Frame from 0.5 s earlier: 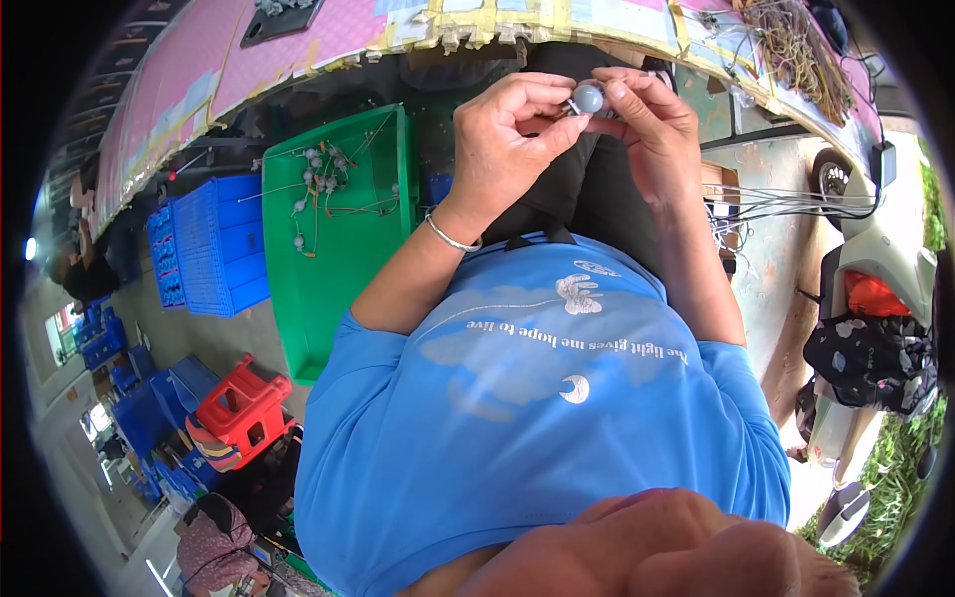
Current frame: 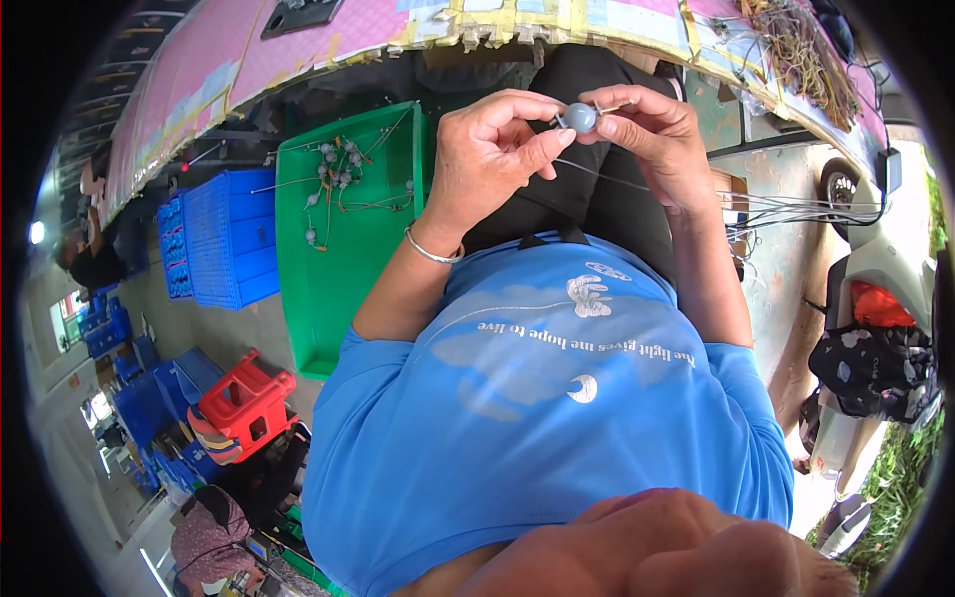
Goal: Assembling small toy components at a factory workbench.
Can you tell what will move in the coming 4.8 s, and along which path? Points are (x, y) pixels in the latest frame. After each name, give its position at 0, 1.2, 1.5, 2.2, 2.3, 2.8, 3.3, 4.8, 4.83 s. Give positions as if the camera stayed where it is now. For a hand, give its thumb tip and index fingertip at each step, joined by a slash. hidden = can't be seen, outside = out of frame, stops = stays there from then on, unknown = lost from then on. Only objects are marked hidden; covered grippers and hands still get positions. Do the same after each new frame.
gray plastic ball with wire: (580, 118) (368, 140) hidden hidden hidden hidden hidden hidden hidden
gray grooved plastic housing: hidden hidden hidden outside outside (568, 95) (575, 93) (608, 120) (607, 119)
thin wire with orange component: hidden hidden hidden (681, 10) (675, 17) (583, 102) (589, 121) (624, 154) (624, 153)
left hand: (567, 136)/(557, 115) (365, 140)/(350, 126) (389, 21)/(381, 7) outside (468, 9)/outside (568, 105)/(571, 76) (573, 98)/(577, 74) (605, 140)/(608, 97) (603, 140)/(607, 95)
right hand: (604, 124)/(589, 99) (543, 119)/(527, 112) (558, 121)/(544, 117) (687, 23)/(696, 25) (669, 19)/(676, 20) (602, 102)/(603, 90) (612, 123)/(620, 85) (606, 82)/(594, 90) (604, 81)/(592, 90)

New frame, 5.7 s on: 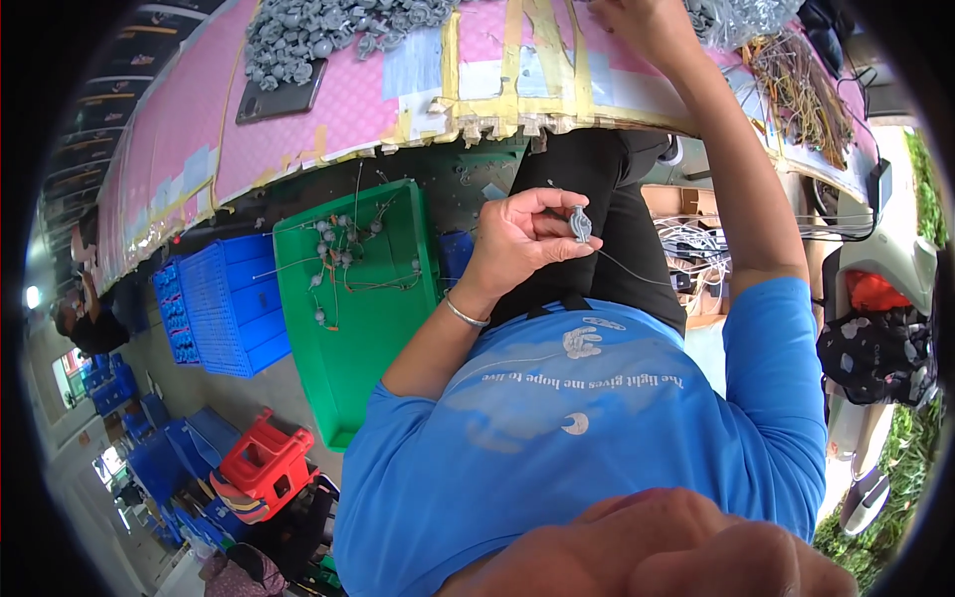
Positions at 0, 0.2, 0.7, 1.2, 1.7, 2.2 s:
gray grooved plastic housing: (580, 224) (574, 225) (567, 190) (584, 211) (609, 210) (601, 198)
thin wire with orange component: (601, 254) (595, 258) (589, 225) (607, 250) (622, 239) (596, 162)
gray plastic dome cap: hidden hidden (588, 169) (598, 209) (615, 207) (605, 197)
left hand: (583, 247)/(583, 202) (577, 248)/(575, 202) (575, 214)/(564, 168) (592, 230)/(585, 189) (608, 229)/(612, 190) (615, 229)/(604, 177)
right hand: (603, 7)/outside (617, 35)/(617, 21) (605, 183)/(599, 160) (611, 219)/(603, 204) (626, 211)/(609, 190) (622, 193)/(599, 186)

